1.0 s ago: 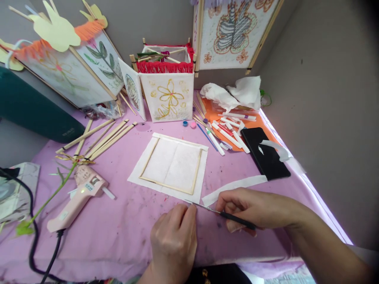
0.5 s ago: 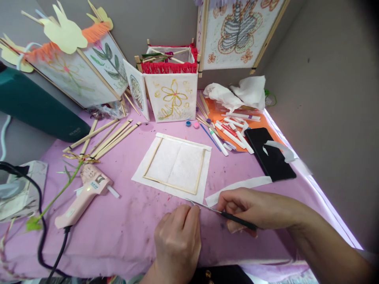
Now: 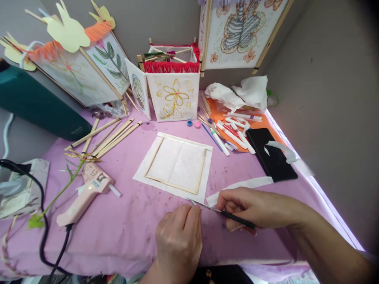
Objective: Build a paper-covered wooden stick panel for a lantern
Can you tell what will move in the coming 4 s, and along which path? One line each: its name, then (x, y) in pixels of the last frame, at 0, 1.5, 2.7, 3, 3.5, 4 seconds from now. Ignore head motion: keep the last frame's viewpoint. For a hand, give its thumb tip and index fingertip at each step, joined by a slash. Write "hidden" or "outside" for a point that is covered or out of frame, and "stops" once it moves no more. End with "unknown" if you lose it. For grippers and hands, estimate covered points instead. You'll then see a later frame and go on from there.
white paper panel with wooden stick frame: (176, 166) (176, 166) (178, 164) (177, 165) (184, 176) (181, 173)
black-handled scissors: (223, 213) (257, 181) (243, 168) (245, 172) (245, 172) (242, 171)
tiny white paper sliver: (193, 203) hidden (207, 219) stops
left hand: (195, 211)/(201, 211) (209, 232)/(215, 230) (140, 163)/(138, 165) (138, 165)/(139, 164) (141, 189)/(143, 189) (94, 196)/(80, 194)
right hand: (225, 230)/(223, 218) (258, 190)/(255, 181) (242, 184)/(238, 190) (205, 201)/(205, 204) (226, 197)/(228, 199) (253, 184)/(250, 176)

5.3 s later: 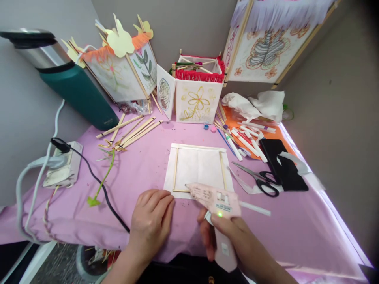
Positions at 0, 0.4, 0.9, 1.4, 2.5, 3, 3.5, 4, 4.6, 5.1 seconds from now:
pink hot glue gun: (219, 207) (206, 203) (204, 202) (203, 202) (214, 204) (226, 208) (239, 212) (251, 215) (265, 217) (267, 219)
right hand: (207, 212)/(199, 221) (194, 210)/(191, 226) (191, 207)/(189, 223) (190, 206)/(190, 223) (201, 207)/(200, 229) (213, 210)/(214, 238) (226, 212)/(229, 243) (238, 213)/(241, 246) (252, 213)/(252, 240) (253, 216)/(253, 246)

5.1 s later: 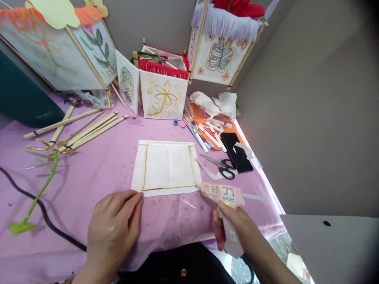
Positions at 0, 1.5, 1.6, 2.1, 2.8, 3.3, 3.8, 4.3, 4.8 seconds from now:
pink hot glue gun: (226, 199) (87, 153) stops
left hand: (141, 201)/(143, 195) (138, 199)/(142, 198) (150, 200)/(153, 201) (164, 193)/(166, 188) (168, 192)/(171, 188) (170, 191)/(171, 190) (166, 184)/(169, 189) (166, 184)/(169, 185) (171, 206)/(177, 191)
right hand: (215, 198)/(216, 224) (195, 189)/(193, 188) (191, 193)/(189, 195) (183, 193)/(181, 196) (183, 192)/(180, 197) (180, 188)/(180, 193) (192, 189)/(189, 184) (186, 198)/(177, 189) (188, 196)/(179, 187)

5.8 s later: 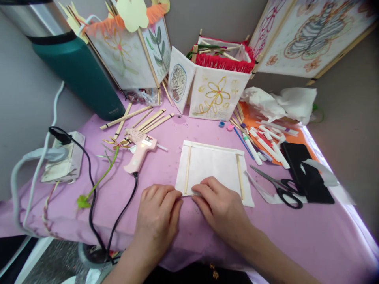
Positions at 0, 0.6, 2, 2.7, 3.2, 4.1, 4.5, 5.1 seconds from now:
left hand: (179, 199)/(182, 198) (179, 187)/(191, 188) (186, 193)/(189, 192) (191, 201)/(207, 195) (203, 203)/(209, 196) (211, 203)/(219, 199) (210, 201)/(218, 198) (196, 194)/(201, 190)
right hand: (197, 194)/(194, 193) (198, 194)/(197, 200) (198, 192)/(197, 196) (222, 189)/(214, 191) (217, 198)/(214, 201) (238, 203)/(230, 203) (258, 202)/(250, 200) (243, 203)/(235, 203)

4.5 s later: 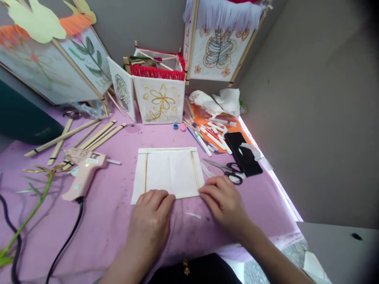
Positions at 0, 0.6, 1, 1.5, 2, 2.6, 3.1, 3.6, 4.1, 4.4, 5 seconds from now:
white paper panel with wooden stick frame: (169, 173) (169, 173) (169, 172) (170, 175) (171, 175) (165, 169) (159, 172) (166, 175) stops
left hand: (167, 203)/(175, 197) (149, 200)/(154, 195) (148, 201)/(155, 203) (144, 202)/(149, 195) (135, 191)/(134, 187) (122, 173)/(124, 174) (118, 149)/(122, 143) (135, 166)/(139, 163) (134, 216)/(142, 209) (131, 218)/(144, 210) (138, 208)/(141, 208)
right hand: (205, 190)/(200, 190) (194, 195)/(189, 197) (191, 192)/(189, 200) (222, 174)/(218, 168) (206, 167)/(201, 165) (197, 150)/(194, 151) (192, 161)/(192, 163) (215, 180)/(216, 180) (203, 202)/(197, 200) (203, 200)/(193, 200) (196, 197)/(194, 201)

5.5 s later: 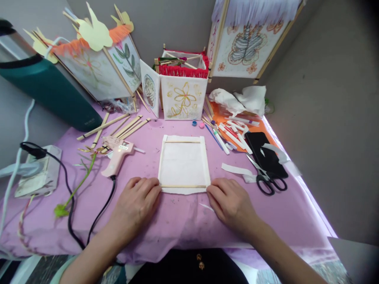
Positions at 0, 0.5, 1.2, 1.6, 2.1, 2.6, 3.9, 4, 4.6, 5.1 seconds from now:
left hand: (157, 192)/(162, 190) (159, 185)/(162, 186) (179, 215)/(192, 201) (185, 204)/(191, 190) (184, 202)/(190, 189) (182, 199)/(190, 188) (181, 202)/(189, 190) (181, 202)/(190, 190) (181, 201)/(190, 190) (162, 195)/(171, 184)
right hand: (212, 191)/(209, 193) (212, 184)/(211, 190) (209, 183)/(210, 187) (217, 178)/(215, 179) (206, 188)/(199, 183) (207, 185)/(201, 182) unknown

